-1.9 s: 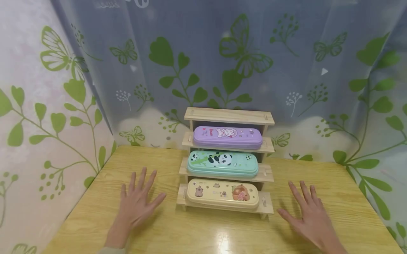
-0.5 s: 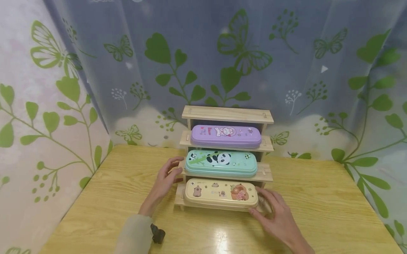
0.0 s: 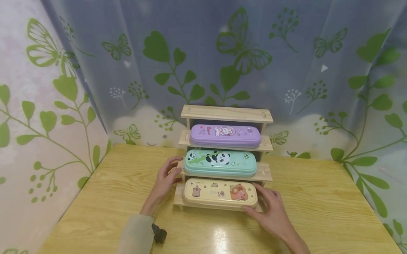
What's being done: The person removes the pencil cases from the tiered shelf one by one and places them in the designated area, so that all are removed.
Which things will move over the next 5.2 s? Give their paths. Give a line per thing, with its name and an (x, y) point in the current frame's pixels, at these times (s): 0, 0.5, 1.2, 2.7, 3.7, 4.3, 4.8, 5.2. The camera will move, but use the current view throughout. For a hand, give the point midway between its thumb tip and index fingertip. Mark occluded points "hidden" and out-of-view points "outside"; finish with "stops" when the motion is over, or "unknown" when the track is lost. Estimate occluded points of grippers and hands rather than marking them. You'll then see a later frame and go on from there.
yellow cartoon pencil case: (221, 193) (225, 197) (238, 202) (275, 193) (311, 177) (310, 180) (305, 185) (303, 186)
right hand: (246, 192) (250, 200) (259, 203) (296, 203) (322, 198) (319, 197) (317, 197) (313, 198)

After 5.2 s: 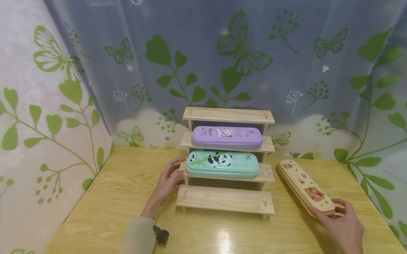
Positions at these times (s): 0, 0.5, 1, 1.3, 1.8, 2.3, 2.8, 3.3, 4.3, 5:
yellow cartoon pencil case: (305, 187) (300, 186) (296, 184) stops
right hand: (316, 199) (309, 202) (303, 201) (307, 200) (299, 184) (273, 173) (256, 167) (251, 163) (247, 166) (250, 172)

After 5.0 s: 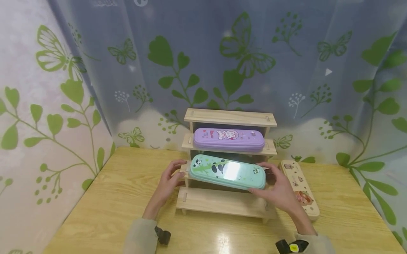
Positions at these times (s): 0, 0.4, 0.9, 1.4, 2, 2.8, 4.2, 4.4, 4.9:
mint green panda pencil case: (227, 173) (232, 175) (240, 175) (249, 176) (268, 170) (292, 169) (331, 174) (336, 175) (343, 181)
right hand: (251, 175) (255, 177) (265, 179) (276, 183) (294, 183) (316, 187) (347, 191) (351, 192) (357, 195)

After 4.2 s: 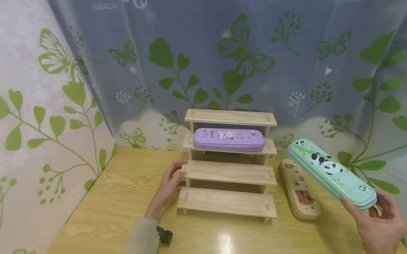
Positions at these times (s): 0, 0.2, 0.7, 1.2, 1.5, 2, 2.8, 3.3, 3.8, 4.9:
mint green panda pencil case: (331, 173) (337, 174) (344, 180) (346, 186) (344, 188) (335, 186) (329, 188) stops
right hand: (348, 190) (352, 190) (358, 194) (360, 195) (357, 194) (349, 198) (340, 204) (338, 206) (341, 196) (309, 173)

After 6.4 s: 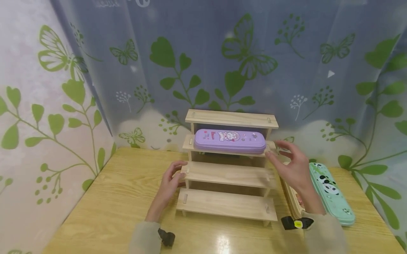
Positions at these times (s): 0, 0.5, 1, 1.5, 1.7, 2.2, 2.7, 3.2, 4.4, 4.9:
purple bunny pencil case: (230, 141) (230, 141) (230, 140) (229, 143) (229, 144) (230, 146) (233, 148) (243, 148) (281, 147) (300, 150)
right hand: (268, 147) (259, 145) (254, 141) (252, 146) (252, 149) (250, 151) (253, 155) (262, 157) (297, 164) (314, 167)

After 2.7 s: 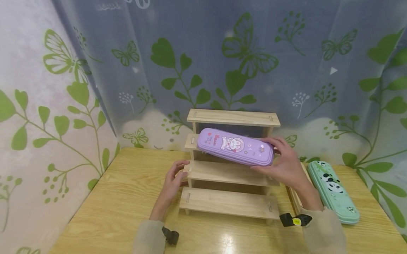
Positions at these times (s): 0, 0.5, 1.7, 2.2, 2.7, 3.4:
purple bunny pencil case: (235, 147) (245, 147) (283, 146) (302, 148) (320, 153) (345, 163)
right hand: (255, 153) (263, 155) (299, 162) (317, 166) (332, 172) (355, 180)

